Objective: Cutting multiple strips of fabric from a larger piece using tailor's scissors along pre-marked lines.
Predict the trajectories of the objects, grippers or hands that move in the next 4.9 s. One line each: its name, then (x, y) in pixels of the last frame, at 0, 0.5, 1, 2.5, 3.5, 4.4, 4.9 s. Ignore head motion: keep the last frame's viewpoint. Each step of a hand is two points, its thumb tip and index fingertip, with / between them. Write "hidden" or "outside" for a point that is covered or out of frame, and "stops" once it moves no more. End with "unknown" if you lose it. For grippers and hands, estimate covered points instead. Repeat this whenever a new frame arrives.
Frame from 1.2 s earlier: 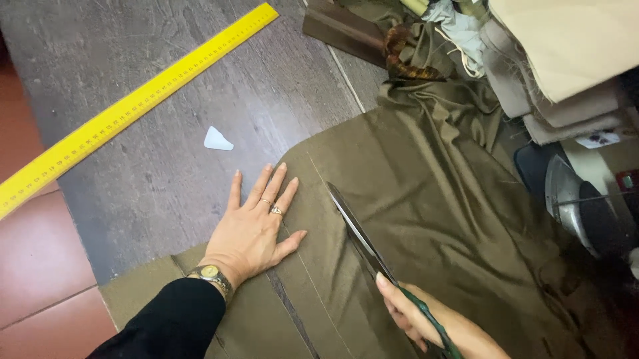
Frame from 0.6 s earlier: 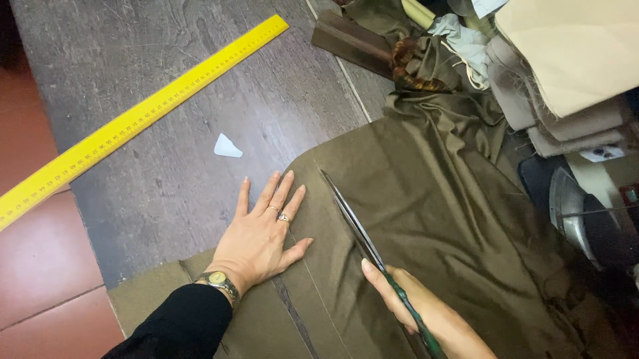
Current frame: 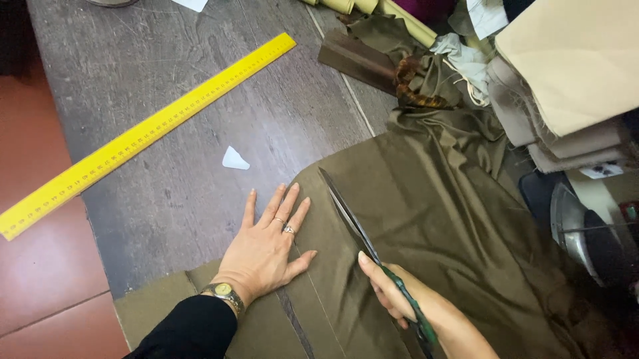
tailor's scissors with green handles: (373, 255) (371, 251) (422, 263) outside outside outside outside
left hand: (316, 255)/(308, 199) (317, 255)/(309, 199) (322, 250)/(312, 196) outside outside outside outside
right hand: (359, 252)/(385, 285) (356, 244)/(381, 278) (418, 283)/(436, 271) outside outside outside outside

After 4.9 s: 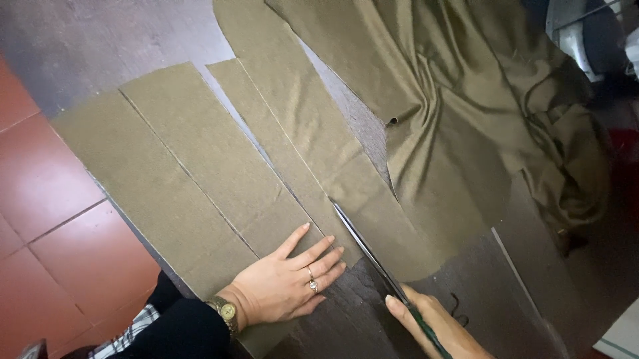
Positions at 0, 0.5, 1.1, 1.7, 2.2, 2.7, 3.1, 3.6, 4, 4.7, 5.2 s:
tailor's scissors with green handles: (389, 281) (382, 265) (374, 249) (371, 246) (357, 225) (348, 209) (343, 200) (335, 183) (334, 180) (322, 161) (317, 155)
left hand: (326, 302)/(346, 268) (328, 302)/(347, 267) (328, 304)/(348, 269) (329, 306)/(348, 271) (335, 299)/(350, 269) (329, 284)/(349, 269) (332, 279)/(350, 266) (280, 145)/(243, 80) (279, 145)/(243, 78) (281, 147)/(244, 81) (283, 150)/(245, 83)
right hand: (384, 295)/(360, 305) (380, 281)/(366, 251) (382, 276)/(374, 252) (384, 277)/(375, 252) (359, 244)/(352, 231) (347, 224)/(364, 250) (322, 228)/(306, 202) (311, 204)/(319, 211) (307, 192)/(331, 224) (304, 180)/(328, 213) (322, 188)/(312, 170)

